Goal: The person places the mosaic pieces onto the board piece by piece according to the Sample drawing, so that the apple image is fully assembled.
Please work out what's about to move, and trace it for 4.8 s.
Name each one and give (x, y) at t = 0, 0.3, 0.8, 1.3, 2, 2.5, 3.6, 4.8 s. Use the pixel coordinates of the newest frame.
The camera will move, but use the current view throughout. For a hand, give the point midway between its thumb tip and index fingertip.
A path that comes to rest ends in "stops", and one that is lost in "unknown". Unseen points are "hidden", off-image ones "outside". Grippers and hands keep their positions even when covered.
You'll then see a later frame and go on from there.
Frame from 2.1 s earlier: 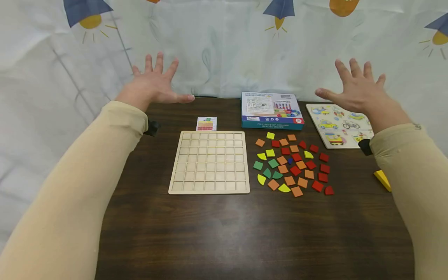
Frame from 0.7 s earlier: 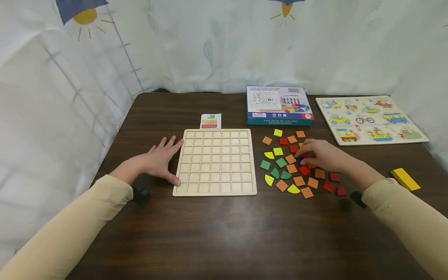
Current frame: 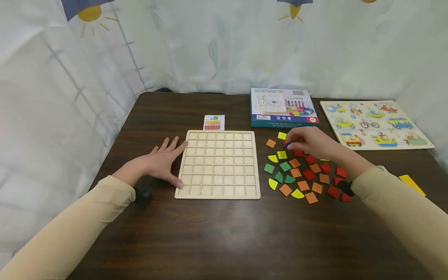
blue quarter-circle mosaic tile: (287, 145) (254, 137) (216, 141) (211, 145) stops
right hand: (281, 147) (246, 136) (207, 139) (200, 145) (206, 148) (205, 149) (268, 144) (269, 177)

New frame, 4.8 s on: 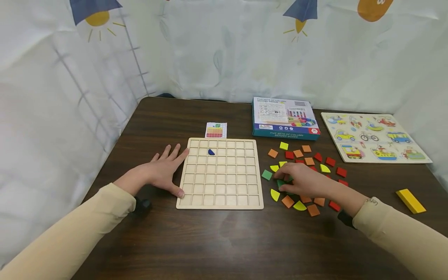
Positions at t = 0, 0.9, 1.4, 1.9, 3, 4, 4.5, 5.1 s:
green quarter-circle mosaic tile: (281, 184) (248, 147) (222, 143) stops
green square mosaic tile: (267, 175) (267, 175) (267, 175) (267, 175) (265, 175) (267, 169) (243, 144) (230, 144)
right hand: (272, 187) (239, 151) (216, 142) (215, 145) (261, 174) (263, 170) (240, 144) (226, 143)

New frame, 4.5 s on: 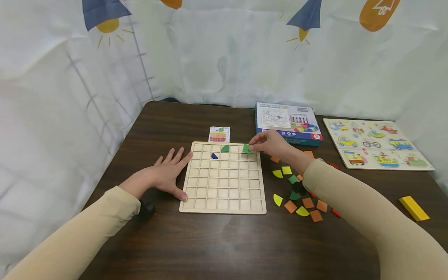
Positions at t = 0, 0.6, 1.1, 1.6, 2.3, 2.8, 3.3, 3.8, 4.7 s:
green square mosaic tile: (246, 149) (234, 148) stops
green quarter-circle mosaic tile: (295, 196) (295, 196) (295, 196) (295, 196) (293, 195) (293, 196) (253, 157) (234, 155) (233, 156)
right hand: (243, 148) (229, 147) (228, 147) (258, 156) (287, 196) (286, 195) (245, 155) (229, 152) (228, 157)

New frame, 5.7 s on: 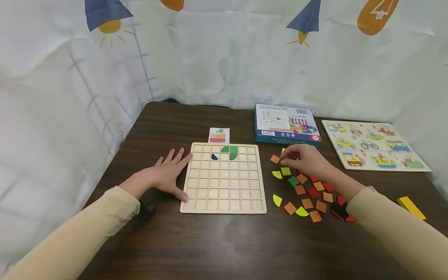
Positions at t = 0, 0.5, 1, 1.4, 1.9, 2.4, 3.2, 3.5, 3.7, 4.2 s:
green square mosaic tile: (293, 181) (293, 181) (290, 183) (274, 167) (230, 148) (224, 156) stops
right hand: (275, 162) (287, 179) (284, 185) (271, 168) (225, 148) (217, 155) (221, 157) (245, 157) (264, 162) (271, 177)

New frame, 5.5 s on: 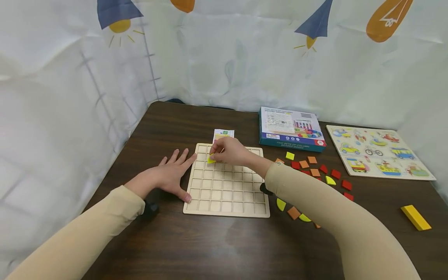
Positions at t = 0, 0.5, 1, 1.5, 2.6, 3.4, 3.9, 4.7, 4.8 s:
yellow quarter-circle mosaic tile: (211, 161) (199, 166) stops
yellow square mosaic tile: hidden hidden hidden hidden (289, 174) (276, 168) (233, 162) (209, 165) (209, 165)
right hand: (204, 158) (192, 164) (193, 165) (198, 162) (285, 177) (272, 168) (229, 163) (203, 165) (203, 165)

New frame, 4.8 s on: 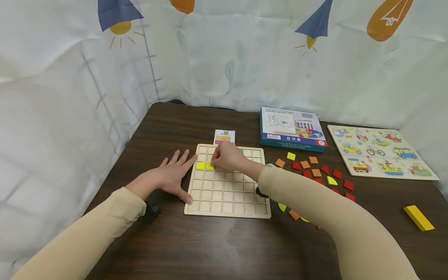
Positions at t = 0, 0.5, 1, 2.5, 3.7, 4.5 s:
yellow quarter-circle mosaic tile: (282, 207) (282, 207) (282, 207) (284, 195) (220, 166) (219, 167)
right hand: (204, 166) (208, 164) (263, 178) (275, 199) (213, 166) (212, 168)

